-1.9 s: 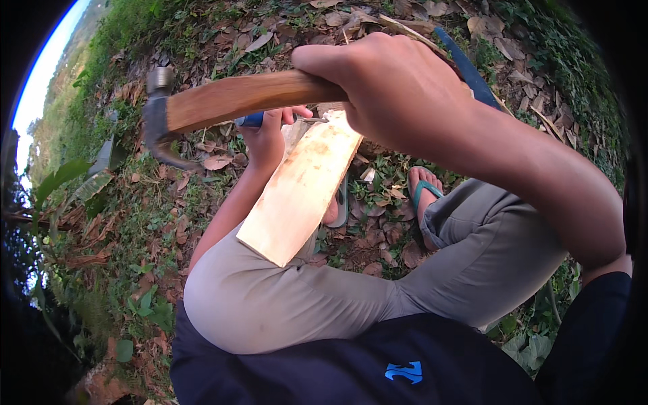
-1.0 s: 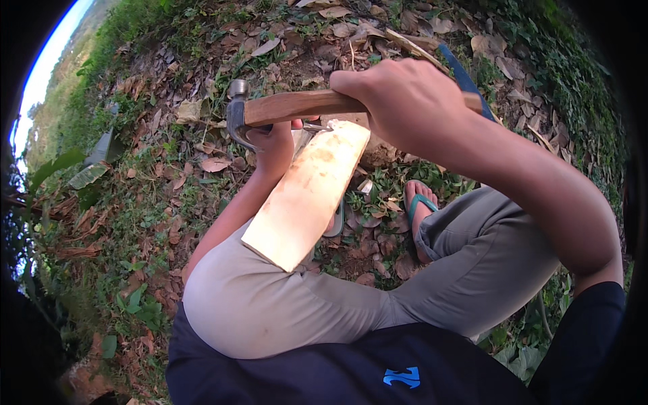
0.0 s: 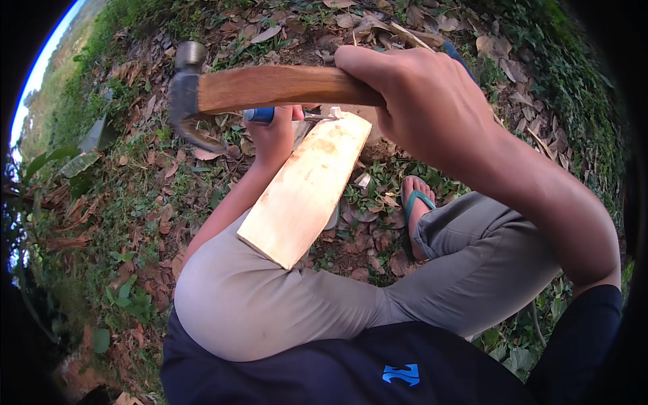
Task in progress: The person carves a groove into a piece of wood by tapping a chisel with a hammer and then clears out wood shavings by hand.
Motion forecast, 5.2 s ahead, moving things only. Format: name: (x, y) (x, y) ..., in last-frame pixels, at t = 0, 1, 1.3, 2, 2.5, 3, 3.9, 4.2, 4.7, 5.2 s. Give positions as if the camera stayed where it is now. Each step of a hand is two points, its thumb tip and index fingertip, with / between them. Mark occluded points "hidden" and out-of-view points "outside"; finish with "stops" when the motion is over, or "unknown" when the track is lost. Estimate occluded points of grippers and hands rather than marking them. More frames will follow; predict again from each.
claw hammer with wooden handle: (275, 85) (409, 10) (354, 4) outside (350, 5) (338, 34) (336, 10) (316, 34) (322, 19) (311, 54)
chisel with blue handle: (286, 115) (297, 83) (317, 67) (321, 63) (319, 63) (310, 77) (305, 84) (304, 86) (307, 93) (303, 97)
left hand: (290, 89)/(299, 101) (294, 41)/(296, 65) (331, 25)/(324, 50) (338, 23)/(331, 41) (334, 25)/(330, 45) (317, 37)/(319, 57) (313, 50)/(314, 72) (309, 57)/(315, 71) (314, 61)/(317, 82) (312, 78)/(317, 94)
right hand: (386, 91)/(365, 81) (441, 39)/(424, 40) (437, 51)/(415, 51) (434, 33)/(412, 28) (422, 41)/(403, 28) (410, 65)/(390, 49) (423, 66)/(398, 51) (415, 78)/(393, 62) (415, 75)/(396, 54) (411, 89)/(391, 71)

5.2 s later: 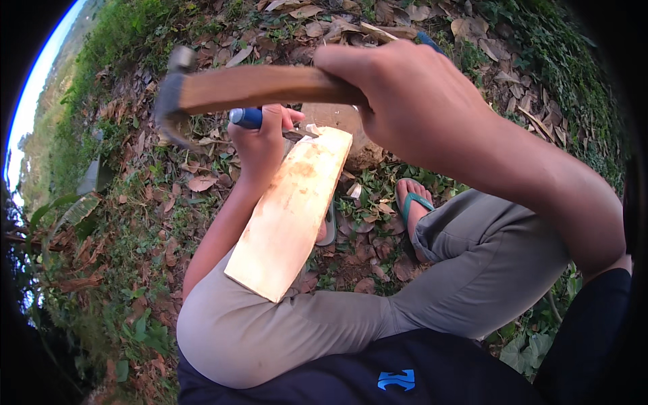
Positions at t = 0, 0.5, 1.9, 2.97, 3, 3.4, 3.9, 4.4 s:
claw hammer with wooden handle: (261, 85) (281, 102) (299, 19) (279, 3) (274, 0) (286, 31) (276, 32) (260, 20)
chisel with blue handle: (272, 124) (276, 126) (262, 103) (269, 88) (269, 88) (272, 88) (275, 89) (272, 95)
left hand: (278, 102)/(286, 117) (280, 102)/(290, 103) (241, 60)/(257, 89) (270, 34)/(269, 56) (272, 34)/(269, 55) (282, 40)/(276, 55) (284, 43)/(282, 58) (276, 51)/(274, 67)
right hand: (373, 99)/(349, 85) (370, 105)/(348, 93) (379, 55)/(361, 49) (362, 39)/(343, 29) (360, 38)/(340, 27) (359, 39)/(342, 33) (361, 58)/(337, 46) (354, 59)/(330, 44)

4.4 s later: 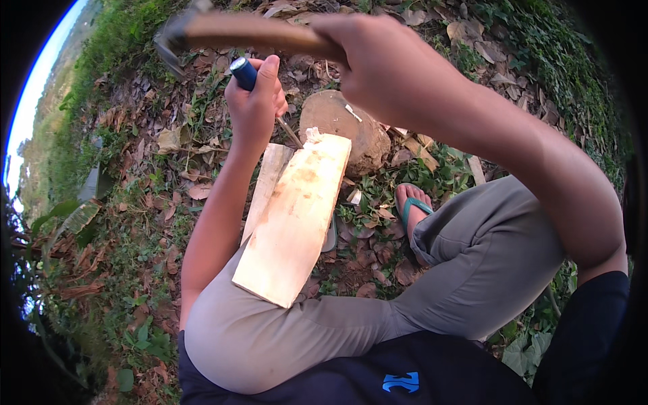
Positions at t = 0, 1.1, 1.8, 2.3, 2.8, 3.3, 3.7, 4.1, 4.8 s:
claw hammer with wooden handle: (255, 30) (276, 80) (250, 74) (234, 74) (246, 97) (254, 100) (274, 112) (239, 112) (279, 122)
chisel with blue handle: (268, 104) (266, 124) (260, 125) (260, 129) (259, 133) (260, 137) (265, 140) (264, 141) (270, 144)
left hand: (272, 61)/(270, 77) (262, 83)/(262, 95) (255, 88)/(260, 97) (256, 92)/(260, 104) (260, 98)/(261, 111) (258, 105)/(262, 125) (261, 108)/(266, 115) (259, 109)/(265, 127) (272, 116)/(271, 124)
right hand: (350, 67)/(325, 53) (353, 96)/(328, 82) (346, 99)/(327, 80) (342, 88)/(319, 75) (335, 100)/(315, 90) (342, 101)/(321, 93) (358, 114)/(338, 104) (341, 108)/(321, 98) (346, 117)/(334, 114)

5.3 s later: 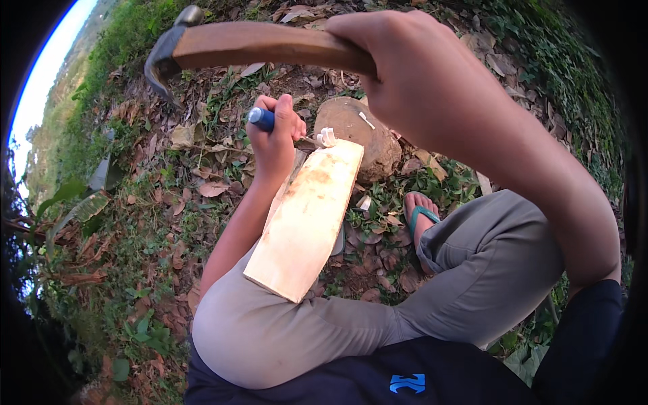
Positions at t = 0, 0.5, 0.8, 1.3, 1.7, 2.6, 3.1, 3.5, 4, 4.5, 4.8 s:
claw hammer with wooden handle: (265, 43) (295, 53) (296, 56) (285, 32) (297, 61) (274, 47) (262, 90) (298, 106) (286, 102) (273, 93) (299, 112)
chisel with blue handle: (286, 131) (266, 119) (268, 113) (277, 110) (275, 111) (279, 122) (275, 131) (284, 137) (281, 138) (278, 136) (283, 138)
left hand: (286, 97)/(279, 114) (253, 73)/(251, 93) (262, 69)/(260, 80) (273, 65)/(270, 81) (275, 68)/(271, 83) (277, 81)/(273, 99) (275, 92)/(278, 109) (273, 100)/(276, 111) (276, 102)/(275, 115) (276, 106)/(275, 114) (281, 106)/(276, 116)
right hand: (373, 70)/(346, 52) (391, 77)/(367, 64) (388, 79)/(364, 66) (358, 64)/(341, 53) (372, 77)/(351, 67) (370, 87)/(351, 76) (351, 100)/(331, 94) (369, 112)/(351, 103) (360, 112)/(342, 103) (359, 109)/(341, 97) (365, 117)/(342, 110)

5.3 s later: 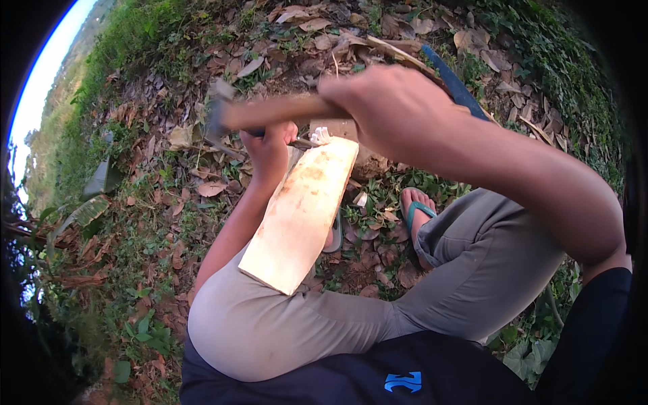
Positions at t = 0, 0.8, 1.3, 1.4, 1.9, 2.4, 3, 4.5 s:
claw hammer with wooden handle: (283, 108) (305, 25) (314, 51) (312, 56) (311, 64) (280, 76) (294, 81) (302, 109)
chisel with blue handle: (280, 138) (277, 113) (258, 112) (262, 114) (268, 117) (272, 122) (269, 125) (278, 136)
left hand: (279, 108)/(275, 116) (268, 73)/(263, 92) (243, 66)/(245, 92) (247, 68)/(250, 94) (257, 74)/(259, 101) (269, 85)/(268, 101) (265, 90)/(270, 110) (273, 109)/(276, 122)
right hand: (349, 108)/(330, 101) (379, 63)/(367, 59) (388, 88)/(378, 85) (388, 91)/(377, 88) (385, 93)/(371, 88) (362, 83)/(342, 72) (370, 95)/(354, 85) (367, 117)/(350, 104)

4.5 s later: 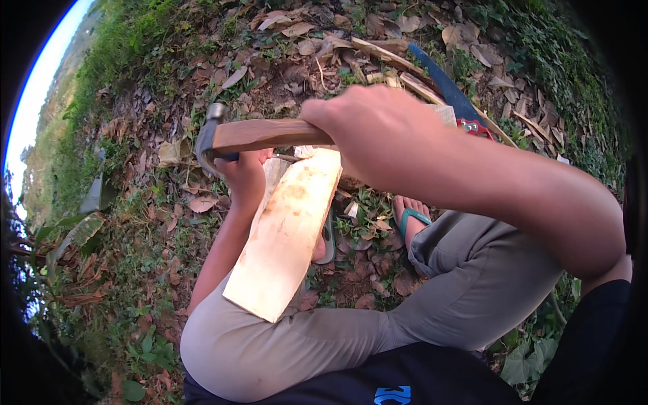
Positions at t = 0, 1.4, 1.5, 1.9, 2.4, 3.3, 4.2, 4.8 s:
claw hammer with wooden handle: (273, 133) (272, 69) (273, 71) (258, 50) (246, 38) (239, 109) (275, 136) (244, 141)
chisel with blue handle: (258, 156) (247, 137) (249, 137) (251, 133) (255, 129) (250, 149) (262, 160) (258, 162)
left hand: (250, 128)/(255, 141) (234, 92)/(233, 113) (238, 92)/(237, 113) (243, 89)/(240, 110) (254, 84)/(247, 105) (243, 114)/(247, 130) (252, 134)/(254, 138) (252, 138)/(251, 142)
right hand: (344, 136)/(325, 122) (365, 96)/(347, 88) (365, 95)/(348, 89) (354, 74)/(334, 66) (346, 69)/(320, 58) (339, 121)/(321, 111) (330, 130)/(312, 123) (325, 140)/(312, 134)

